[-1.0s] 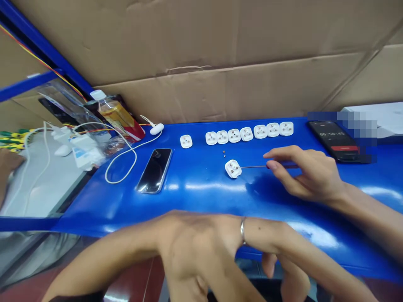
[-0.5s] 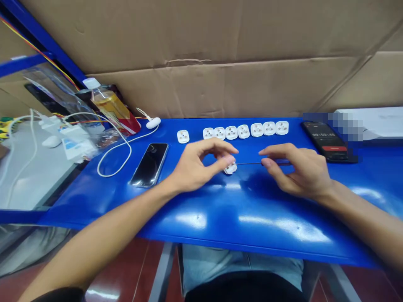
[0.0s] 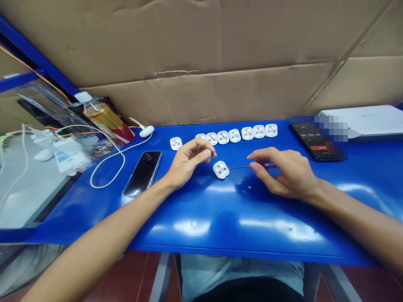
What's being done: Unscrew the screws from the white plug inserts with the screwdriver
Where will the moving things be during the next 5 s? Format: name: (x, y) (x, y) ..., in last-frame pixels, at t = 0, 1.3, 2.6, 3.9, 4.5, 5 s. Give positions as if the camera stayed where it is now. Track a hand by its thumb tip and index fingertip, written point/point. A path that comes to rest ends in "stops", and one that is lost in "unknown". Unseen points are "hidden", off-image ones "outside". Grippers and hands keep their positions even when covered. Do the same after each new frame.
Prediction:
left hand: (214, 151)/(214, 153) (230, 181)/(231, 164) (228, 178)/(230, 161) stops

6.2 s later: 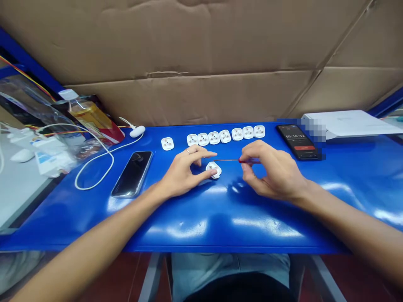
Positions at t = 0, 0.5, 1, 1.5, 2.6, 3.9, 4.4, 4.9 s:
red-handled screwdriver: (240, 160) (238, 159) (236, 164) (235, 167) (237, 167) stops
left hand: (216, 171)/(217, 156) (205, 156)/(207, 154) (216, 173)/(213, 160) (218, 177)/(217, 166) (219, 176)/(211, 166) (219, 178)/(214, 167) stops
right hand: (245, 165)/(241, 164) (241, 163)/(239, 162) (239, 167)/(237, 166) (236, 168)/(235, 166) (236, 171)/(233, 164) (236, 172)/(232, 164) (238, 169)/(234, 164) (240, 171)/(233, 168)

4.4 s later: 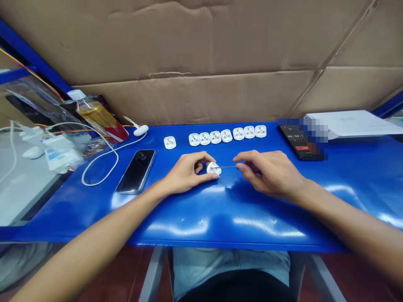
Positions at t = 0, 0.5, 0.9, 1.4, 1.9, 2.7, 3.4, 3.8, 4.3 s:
left hand: (219, 176)/(215, 166) (219, 176)/(215, 166) (219, 177)/(215, 166) (219, 177)/(215, 166) (219, 177)/(215, 166) (217, 180)/(216, 159) (214, 164)/(213, 163) (205, 156)/(208, 153) (212, 172)/(216, 158)

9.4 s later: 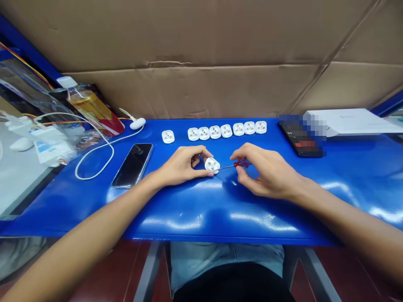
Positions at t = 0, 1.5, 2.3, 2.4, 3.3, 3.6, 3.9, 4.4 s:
red-handled screwdriver: (236, 164) (244, 156) (242, 159) (240, 161) (240, 167) (242, 163) (236, 165) (236, 160)
white plug insert: (212, 165) (208, 162) (180, 138) (179, 136) (181, 135) stops
white plug insert: (193, 133) (193, 133) (193, 133) (193, 133) (192, 137) (189, 153) (191, 162) (211, 169)
left hand: (216, 175)/(212, 160) (211, 158)/(207, 159) (185, 143)/(183, 132) (184, 141)/(181, 130) (193, 142)/(194, 135) (195, 159)/(195, 147) (192, 173)/(198, 153) (214, 179)/(213, 165)
right hand: (240, 168)/(231, 162) (248, 157)/(242, 150) (245, 160)/(238, 154) (243, 161)/(237, 154) (239, 163)/(236, 158) (240, 164)/(236, 159) (233, 169)/(231, 165) (236, 163)/(237, 159)

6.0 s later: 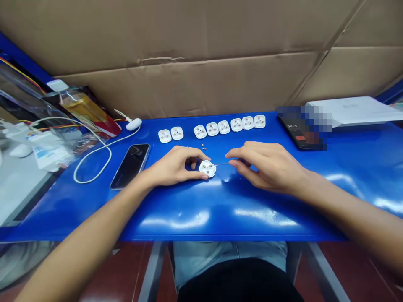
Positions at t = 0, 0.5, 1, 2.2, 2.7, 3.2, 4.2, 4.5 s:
right hand: (233, 165)/(226, 158) (236, 164)/(227, 161) (235, 163)/(229, 159) (236, 162)/(231, 157) (239, 163)/(229, 159) (236, 164)/(231, 157) (235, 161)/(232, 155) (237, 159)/(235, 157)

